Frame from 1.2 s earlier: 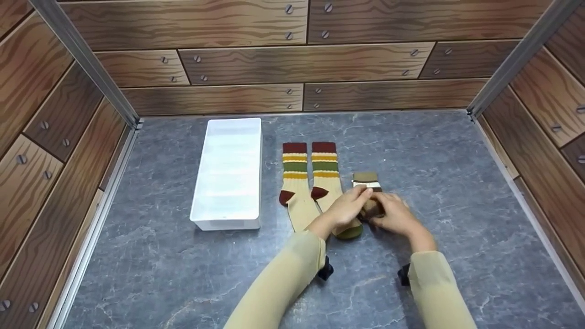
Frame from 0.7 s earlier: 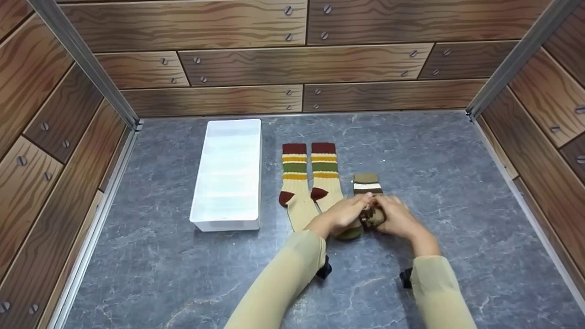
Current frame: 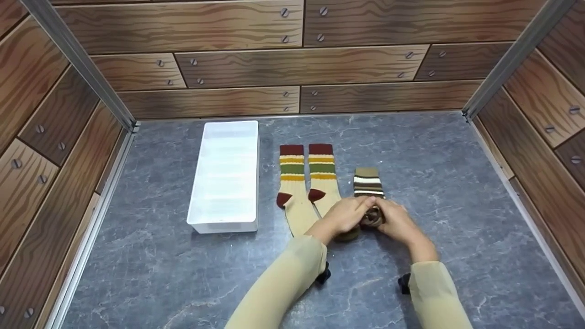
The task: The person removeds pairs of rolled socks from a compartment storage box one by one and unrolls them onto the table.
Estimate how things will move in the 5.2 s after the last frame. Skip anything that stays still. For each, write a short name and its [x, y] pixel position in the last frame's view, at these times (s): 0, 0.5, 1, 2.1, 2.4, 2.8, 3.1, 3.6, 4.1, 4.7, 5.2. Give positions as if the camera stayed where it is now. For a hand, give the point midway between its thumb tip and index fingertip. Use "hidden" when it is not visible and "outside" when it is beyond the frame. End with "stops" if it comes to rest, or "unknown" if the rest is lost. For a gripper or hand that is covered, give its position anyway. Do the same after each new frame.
left hand: [380, 201] [380, 204] [383, 204] [372, 206] [376, 215] [370, 207] [374, 210] [378, 215] [377, 215] [361, 201] [358, 197]
right hand: [379, 216] [381, 216] [382, 224] [383, 226] [384, 226] [386, 227] [392, 233] [388, 230] [384, 239] [391, 215] [389, 210]

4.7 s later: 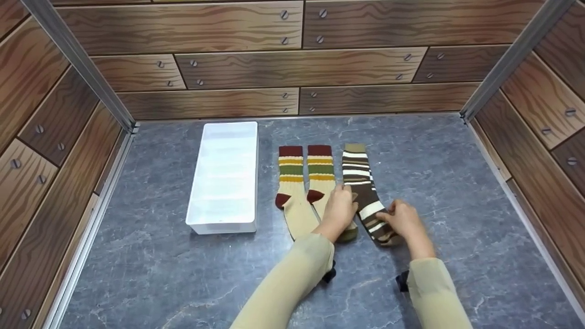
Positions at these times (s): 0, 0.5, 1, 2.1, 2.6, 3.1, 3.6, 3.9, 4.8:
brown and white striped sock: [365, 195] [365, 195] [362, 189] [380, 189] [391, 194] [389, 193] [394, 191] [394, 193] [396, 196]
left hand: [360, 201] [357, 198] [360, 193] [373, 192] [374, 216] stops
right hand: [390, 216] [388, 211] [373, 189] [388, 178] [405, 187] [387, 196] [389, 193] [390, 195] [403, 217]

